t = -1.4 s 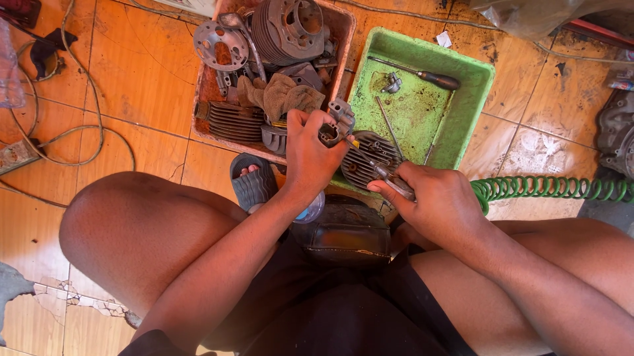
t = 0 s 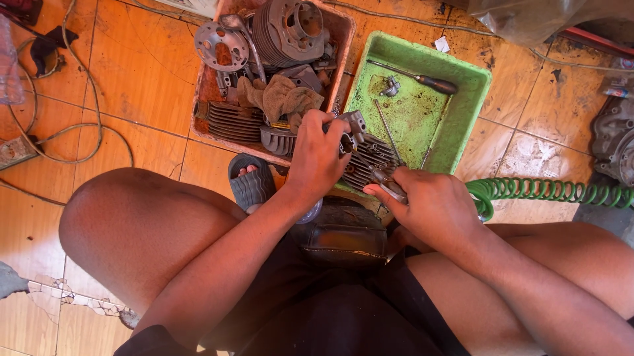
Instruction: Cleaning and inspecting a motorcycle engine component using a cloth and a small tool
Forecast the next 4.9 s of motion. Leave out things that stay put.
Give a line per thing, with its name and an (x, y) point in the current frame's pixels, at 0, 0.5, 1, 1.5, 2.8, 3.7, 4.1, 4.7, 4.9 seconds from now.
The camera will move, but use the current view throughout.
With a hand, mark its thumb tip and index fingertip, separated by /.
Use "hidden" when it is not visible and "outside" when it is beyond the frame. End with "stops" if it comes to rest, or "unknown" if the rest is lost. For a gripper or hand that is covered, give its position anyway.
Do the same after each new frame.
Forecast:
gray metal carburetor body: (348, 133) (350, 129) (366, 132) (370, 126) (366, 125) (366, 132) (374, 139) (384, 148) (379, 146)
air blow gun with green coiled hose: (389, 186) (397, 188) (400, 188) (400, 185) (400, 186) (431, 196) (430, 198) (415, 171) (410, 167)
left hand: (345, 151)/(342, 133) (342, 144)/(343, 131) (353, 134)/(361, 130) (361, 139)/(376, 127) (358, 135)/(370, 123) (341, 134)/(358, 127) (354, 142)/(367, 134) (365, 155)/(377, 146) (364, 154)/(373, 145)
right hand: (372, 190)/(404, 194) (379, 192)/(413, 199) (382, 191)/(418, 195) (381, 190)/(419, 196) (380, 191)/(417, 197) (409, 205)/(450, 209) (406, 210)/(446, 212) (383, 172)/(422, 193) (381, 169)/(429, 191)

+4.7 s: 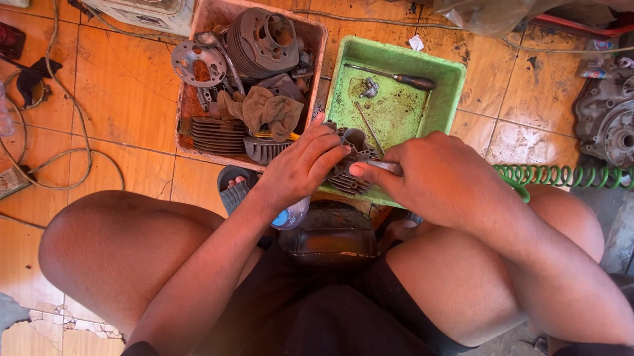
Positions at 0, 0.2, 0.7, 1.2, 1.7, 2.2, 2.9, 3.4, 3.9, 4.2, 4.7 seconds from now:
gray metal carburetor body: (354, 147) (349, 146) (345, 151) (314, 131) (276, 126) (268, 124) (272, 129) (280, 130) (296, 145) (310, 144) (303, 152)
air blow gun with green coiled hose: (383, 167) (378, 163) (374, 168) (402, 158) (381, 210) (375, 204) (372, 202) (375, 203) (399, 203) (375, 195) (365, 198)
left hand: (336, 155)/(346, 145) (336, 155)/(343, 145) (332, 154)/(340, 147) (313, 145)/(300, 115) (251, 116)/(298, 106) (244, 118)/(305, 119) (253, 115)/(328, 103) (265, 116)/(312, 101) (280, 123)/(331, 111) (291, 124)/(322, 116) (279, 115)/(334, 121)
right hand: (351, 170)/(394, 188) (349, 168)/(400, 186) (345, 174)/(388, 183) (374, 160)/(423, 185) (358, 226)/(394, 223) (353, 220)/(392, 212) (350, 219)/(390, 211) (353, 219)/(390, 210) (376, 224)/(403, 216) (352, 209)/(396, 203) (340, 215)/(378, 204)

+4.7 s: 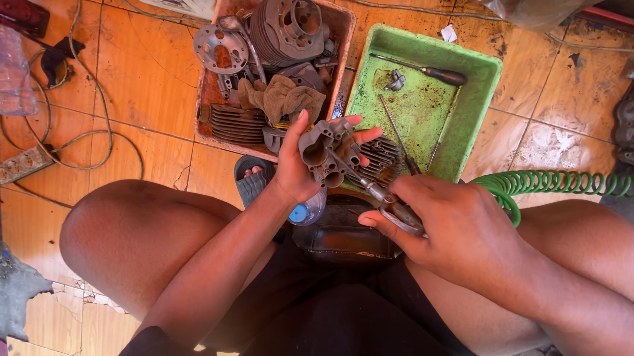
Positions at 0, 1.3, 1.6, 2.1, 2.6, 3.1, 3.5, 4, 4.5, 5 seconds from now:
gray metal carburetor body: (329, 151) (343, 146) (345, 144) (347, 149) (348, 150) (347, 150) (345, 146) (341, 144) (338, 145) (328, 137)
air blow gun with green coiled hose: (394, 207) (366, 240) (366, 239) (364, 238) (363, 237) (363, 236) (370, 239) (376, 240) (380, 241) (375, 244)
left hand: (306, 112)/(363, 120) (352, 138)/(349, 130) (358, 149)/(347, 122) (360, 154)/(348, 133) (361, 157)/(349, 134) (360, 154)/(348, 133) (358, 153)/(347, 127) (354, 145)/(345, 127) (336, 124)/(343, 129) (307, 119)/(337, 119)
right hand: (367, 223)/(408, 213) (343, 258)/(380, 239) (343, 258)/(381, 238) (341, 256)/(379, 236) (340, 254)/(378, 236) (341, 252)/(378, 237) (345, 254)/(386, 242) (351, 257)/(391, 243) (356, 259)/(397, 245) (353, 262)/(391, 244)

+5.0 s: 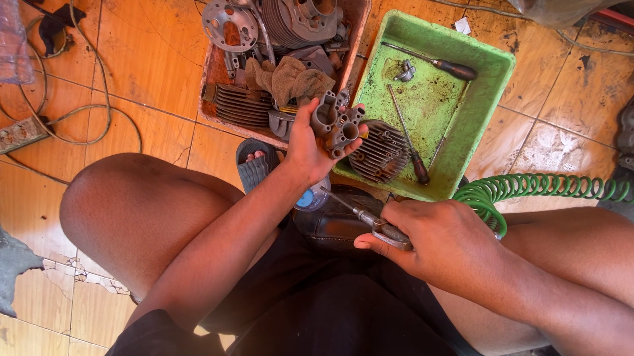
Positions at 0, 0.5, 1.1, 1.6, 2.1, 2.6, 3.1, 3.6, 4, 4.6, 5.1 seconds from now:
gray metal carburetor body: (337, 122) (332, 126) (337, 130) (346, 140) (352, 149) (346, 144) (340, 141) (346, 145) (351, 146) (350, 146) (355, 146)
air blow gun with green coiled hose: (383, 229) (405, 206) (414, 207) (430, 203) (400, 190) (382, 192) (374, 189) (381, 182) (383, 181) (401, 184) (402, 187)
left hand: (317, 102)/(347, 103) (311, 102)/(344, 103) (318, 110)/(345, 107) (324, 110)/(340, 117) (331, 116)/(355, 126) (318, 120)/(349, 127) (312, 114)/(343, 125) (322, 110)/(347, 120) (327, 115)/(356, 126) (327, 116)/(355, 124) (338, 120)/(357, 125)
right hand: (360, 246)/(399, 231) (380, 221)/(419, 212) (389, 219)/(427, 213) (402, 218)/(438, 213) (375, 202)/(417, 199) (358, 206)/(402, 199) (351, 203)/(388, 181) (360, 189)/(373, 139) (362, 192)/(366, 150) (378, 191)/(376, 150) (377, 197)/(378, 156)

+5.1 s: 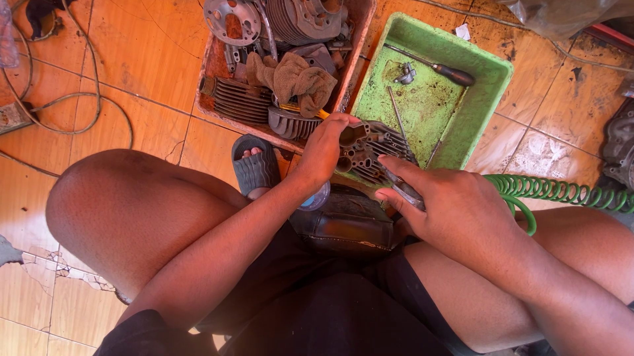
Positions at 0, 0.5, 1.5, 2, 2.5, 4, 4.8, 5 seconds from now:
gray metal carburetor body: (357, 146) (361, 148) (359, 148) (353, 146) (353, 145) (351, 141) (354, 134) (350, 129)
air blow gun with green coiled hose: (405, 190) (404, 191) (403, 189) (398, 197) (393, 201) (386, 208) (383, 204) (384, 203)
left hand: (341, 120)/(359, 126) (346, 138)/(364, 128) (340, 136)/(355, 130) (340, 134)/(352, 128) (342, 135)/(351, 127) (339, 133)/(351, 125) (339, 123)/(354, 112) (333, 127)/(348, 111)
right hand: (381, 199)/(382, 158) (380, 199)/(381, 159) (383, 197)/(384, 154) (377, 207)/(378, 167) (371, 209)/(373, 170) (366, 218)/(365, 185) (362, 214)/(358, 175) (362, 213)/(360, 175)

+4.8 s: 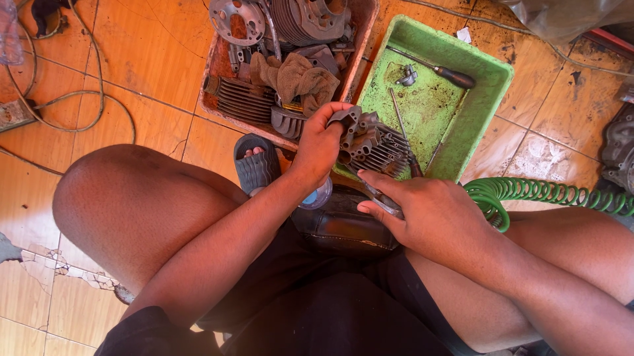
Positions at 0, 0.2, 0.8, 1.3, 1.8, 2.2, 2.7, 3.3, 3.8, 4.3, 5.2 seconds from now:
gray metal carburetor body: (356, 133) (352, 128) (359, 114) (368, 112) (373, 122) (368, 120) (364, 123) (353, 130) (358, 131) (354, 132) (350, 137)
air blow gun with green coiled hose: (384, 201) (385, 200) (427, 192) (437, 194) (437, 193) (441, 194) (447, 207) (434, 218) (420, 215) (405, 204) (425, 205)
left hand: (341, 121)/(356, 111) (335, 125)/(350, 110) (366, 114)/(351, 93) (366, 108)/(371, 105) (367, 133)/(372, 103) (377, 124)/(372, 101) (340, 98)/(376, 100) (340, 88)/(364, 116) (334, 93)/(357, 106) (333, 101)/(351, 107) (333, 101)/(350, 111)
right hand: (363, 210)/(360, 172) (364, 210)/(362, 172) (403, 201)/(399, 154) (412, 203)/(410, 152) (410, 198)/(413, 149) (416, 200)/(419, 151) (418, 219)/(416, 164) (410, 231)/(401, 182) (399, 226)/(393, 179) (385, 211)/(387, 167) (404, 213)/(397, 166)

